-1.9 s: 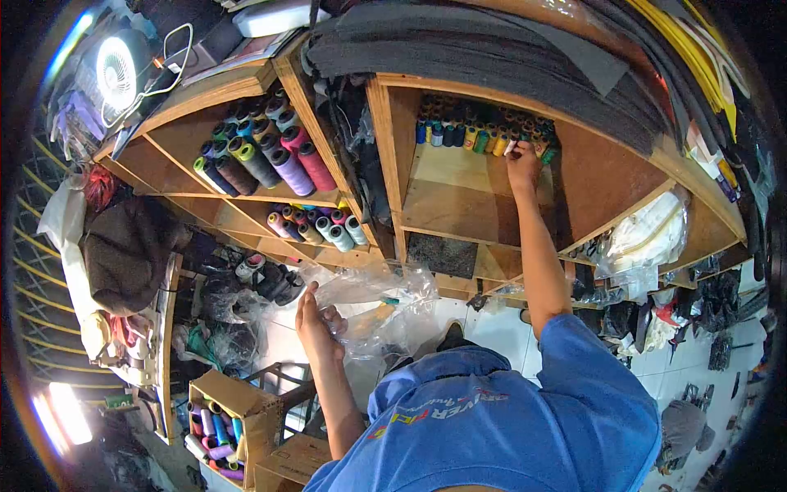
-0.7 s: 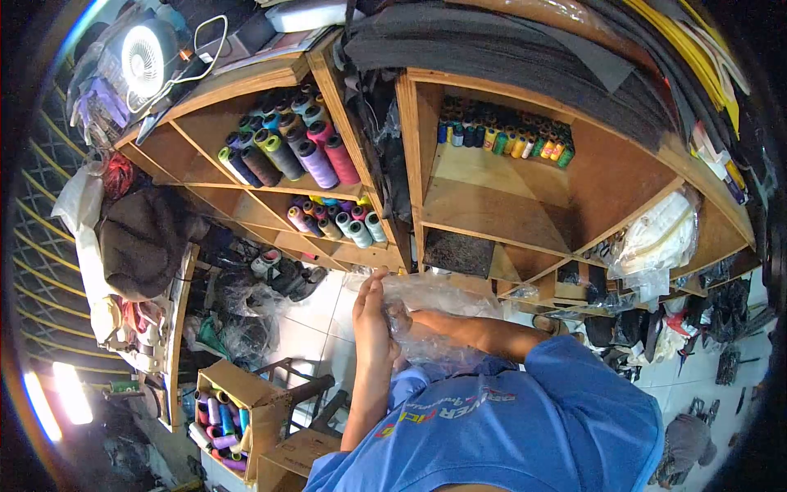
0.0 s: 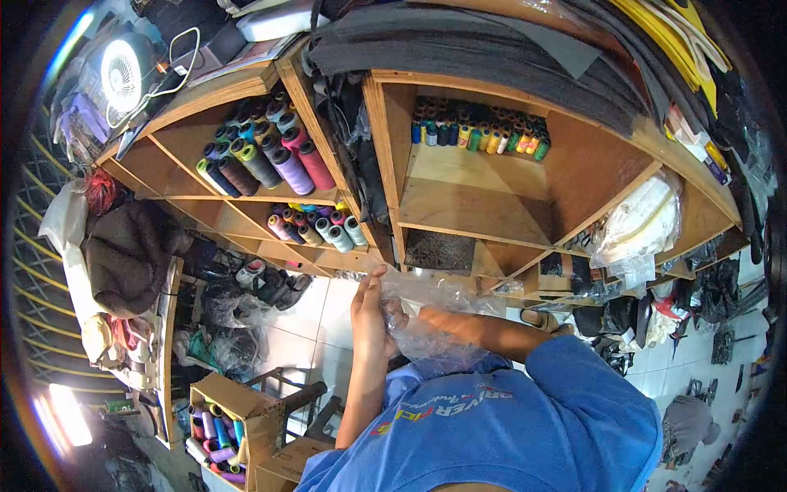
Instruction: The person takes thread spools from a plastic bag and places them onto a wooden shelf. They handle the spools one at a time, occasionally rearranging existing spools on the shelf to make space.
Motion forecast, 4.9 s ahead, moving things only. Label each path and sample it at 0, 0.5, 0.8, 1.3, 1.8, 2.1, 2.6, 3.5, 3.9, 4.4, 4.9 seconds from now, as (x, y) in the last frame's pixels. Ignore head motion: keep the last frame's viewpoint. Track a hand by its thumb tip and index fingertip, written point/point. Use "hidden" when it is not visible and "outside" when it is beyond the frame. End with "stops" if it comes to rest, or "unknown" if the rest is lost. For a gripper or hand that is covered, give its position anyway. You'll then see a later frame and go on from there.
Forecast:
clear plastic bag: (437, 317) (395, 303) (374, 294) (367, 303) (368, 303) (369, 303) (413, 314) (408, 307) (404, 306) stops
yellow thread spool: hidden (422, 290) (520, 148) (512, 145) stops
yellow thread spool: hidden hidden hidden hidden hidden hidden hidden (439, 282) (531, 150) (521, 147) (518, 148)
teal thread spool: hidden hidden (380, 284) (377, 295) (373, 291) (373, 295) (390, 296) (423, 296) (391, 297) (402, 295) (391, 296)
left hand: (372, 279)/(384, 270) (322, 277)/(333, 267) (296, 279)/(306, 270) (287, 296)/(295, 286) (290, 293)/(299, 283) (294, 290)/(304, 281) (344, 280)/(358, 268) (338, 276)/(347, 267) (338, 273)/(347, 266) (330, 284)/(339, 277) (330, 279)/(339, 272)
right hand: (400, 329)/(395, 324) (434, 295)/(420, 278) (523, 149)/(530, 138) (513, 146)/(522, 136) (519, 150)/(526, 139) (495, 163)/(491, 166) (368, 328)/(364, 323) (446, 298)/(435, 283) (524, 148)/(534, 152) (518, 152)/(529, 144) (517, 160)/(516, 160)

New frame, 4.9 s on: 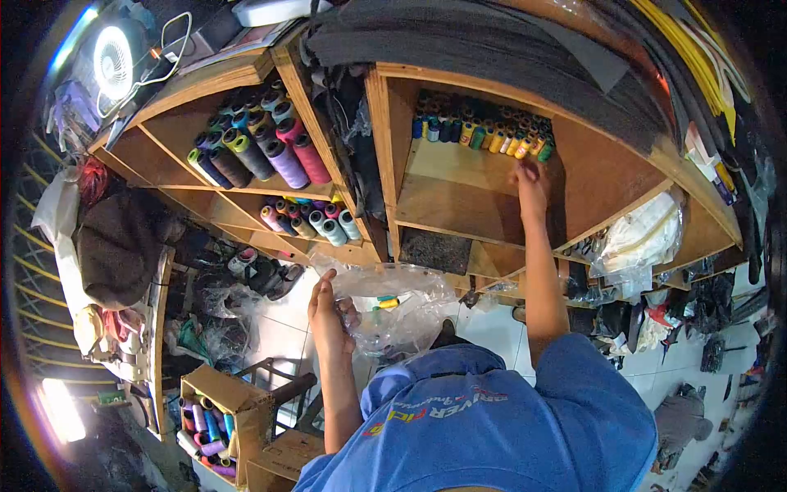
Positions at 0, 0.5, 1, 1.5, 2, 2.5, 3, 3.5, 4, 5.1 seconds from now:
clear plastic bag: (393, 310) (412, 314) (411, 321) (401, 311) (390, 305) (381, 305) (379, 304) (380, 305) (382, 306) (419, 307)
green thread spool: hidden hidden hidden (404, 320) (540, 156) (535, 150) stops
left hand: (323, 280)/(333, 272) (340, 276)/(352, 266) (341, 286)/(353, 274) (328, 281)/(338, 269) (316, 278)/(326, 268) (301, 291)/(311, 281) (303, 286)/(313, 276) (305, 290)/(315, 279) (310, 288)/(320, 279) (345, 271)/(357, 262)
right hand: (520, 162)/(520, 161) (372, 323)/(363, 312) (390, 338)/(381, 328) (418, 327)/(407, 313) (541, 163)/(552, 152) (535, 151)/(544, 146) (533, 155)/(547, 148) (533, 159)/(547, 147) (504, 191)/(502, 184) (408, 325)/(400, 314)

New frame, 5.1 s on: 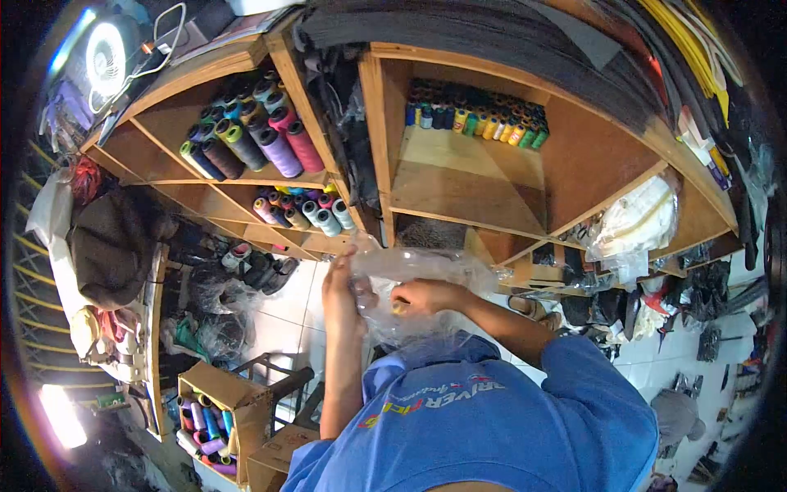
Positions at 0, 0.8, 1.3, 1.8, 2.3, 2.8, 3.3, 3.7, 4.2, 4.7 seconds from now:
clear plastic bag: (416, 293) (368, 289) (371, 282) (379, 288) (405, 297) (410, 311) (409, 296) (392, 297) (382, 297) (384, 293)
yellow thread spool: (400, 305) (536, 142) stops
yellow thread spool: hidden hidden hidden hidden hidden hidden (426, 305) (544, 152) (538, 149) (538, 151)
teal thread spool: hidden hidden (373, 278) (375, 281) hidden hidden hidden (390, 301) (379, 297) (376, 294)
left hand: (340, 257)/(352, 248) (300, 270)/(310, 260) (299, 265)/(310, 255) (308, 263)/(320, 254) (333, 260)/(348, 248) (343, 267)/(355, 256) (340, 258)/(353, 250) (327, 263)/(339, 254) (312, 267)/(324, 259) (317, 263)/(330, 254)
right hand: (405, 312)/(396, 302) (533, 145)/(545, 143) (531, 149)/(540, 150) (468, 191)/(458, 195) (373, 299)/(364, 290) (386, 317)/(383, 310) (429, 310)/(424, 299) (544, 151)/(549, 144) (542, 142)/(545, 140) (491, 182)/(488, 185)

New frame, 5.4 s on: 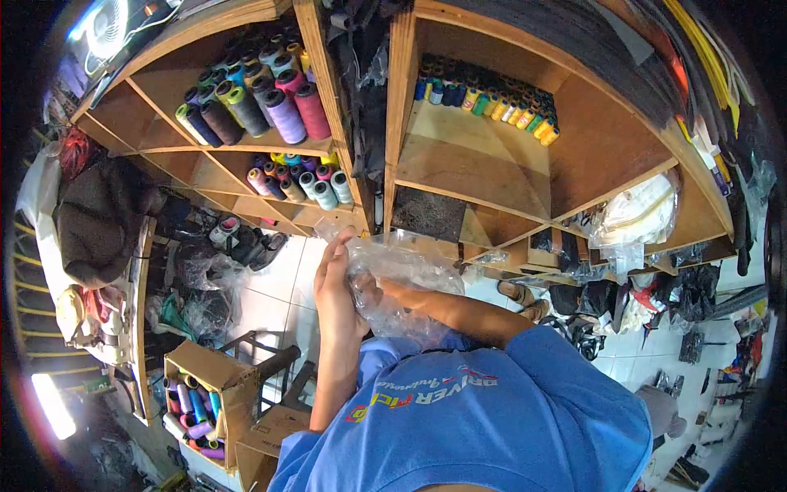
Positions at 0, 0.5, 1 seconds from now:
clear plastic bag: (403, 285) (402, 274) (392, 273)
teal thread spool: (394, 275) (402, 278) (438, 110)
left hand: (339, 245)/(351, 231) (325, 234)/(337, 225) (312, 240)/(323, 230)
right hand: (367, 291)/(362, 284) (403, 292)/(395, 281) (448, 106)/(444, 100)

